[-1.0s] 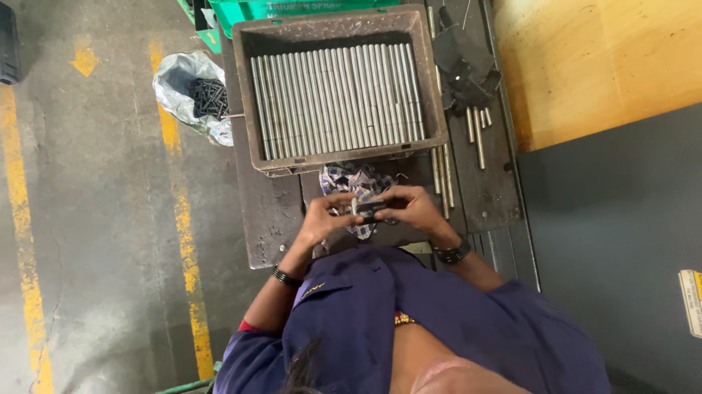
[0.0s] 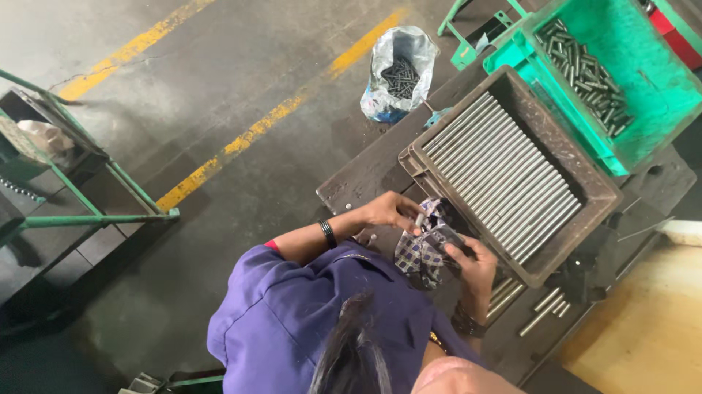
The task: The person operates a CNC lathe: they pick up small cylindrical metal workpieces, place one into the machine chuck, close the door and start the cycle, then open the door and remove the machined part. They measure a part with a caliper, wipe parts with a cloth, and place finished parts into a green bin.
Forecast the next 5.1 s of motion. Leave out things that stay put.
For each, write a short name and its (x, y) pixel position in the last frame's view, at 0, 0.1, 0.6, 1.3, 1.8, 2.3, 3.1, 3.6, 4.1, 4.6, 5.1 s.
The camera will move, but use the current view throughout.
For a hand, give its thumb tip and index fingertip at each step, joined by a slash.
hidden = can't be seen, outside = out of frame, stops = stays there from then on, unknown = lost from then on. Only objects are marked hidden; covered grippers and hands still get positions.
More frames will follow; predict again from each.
small cylindrical metal pin: (420, 221) (423, 239) (404, 220) (438, 253) (564, 246) (549, 231) (450, 191) (403, 206) (249, 223) (99, 293) outside
dark flat metal snap gauge: (444, 238) (439, 241) (446, 262) (434, 263) (425, 263) (425, 263) hidden hidden hidden hidden hidden
left hand: (415, 235)/(422, 218) (417, 245)/(425, 227) (403, 234)/(409, 218) (414, 258)/(441, 241) (407, 245)/(424, 238) (391, 233)/(406, 229) (407, 231)/(413, 231) (371, 235)/(368, 231) (247, 267)/(243, 275) (32, 352)/(36, 350) outside
right hand: (445, 248)/(450, 237) (439, 250)/(444, 238) (439, 268)/(447, 259) (434, 261)/(445, 256) (559, 230)/(574, 229) (546, 216)/(548, 212) (449, 195)/(457, 182) (403, 209)/(400, 199) (251, 230)/(240, 225) (105, 300)/(92, 300) outside

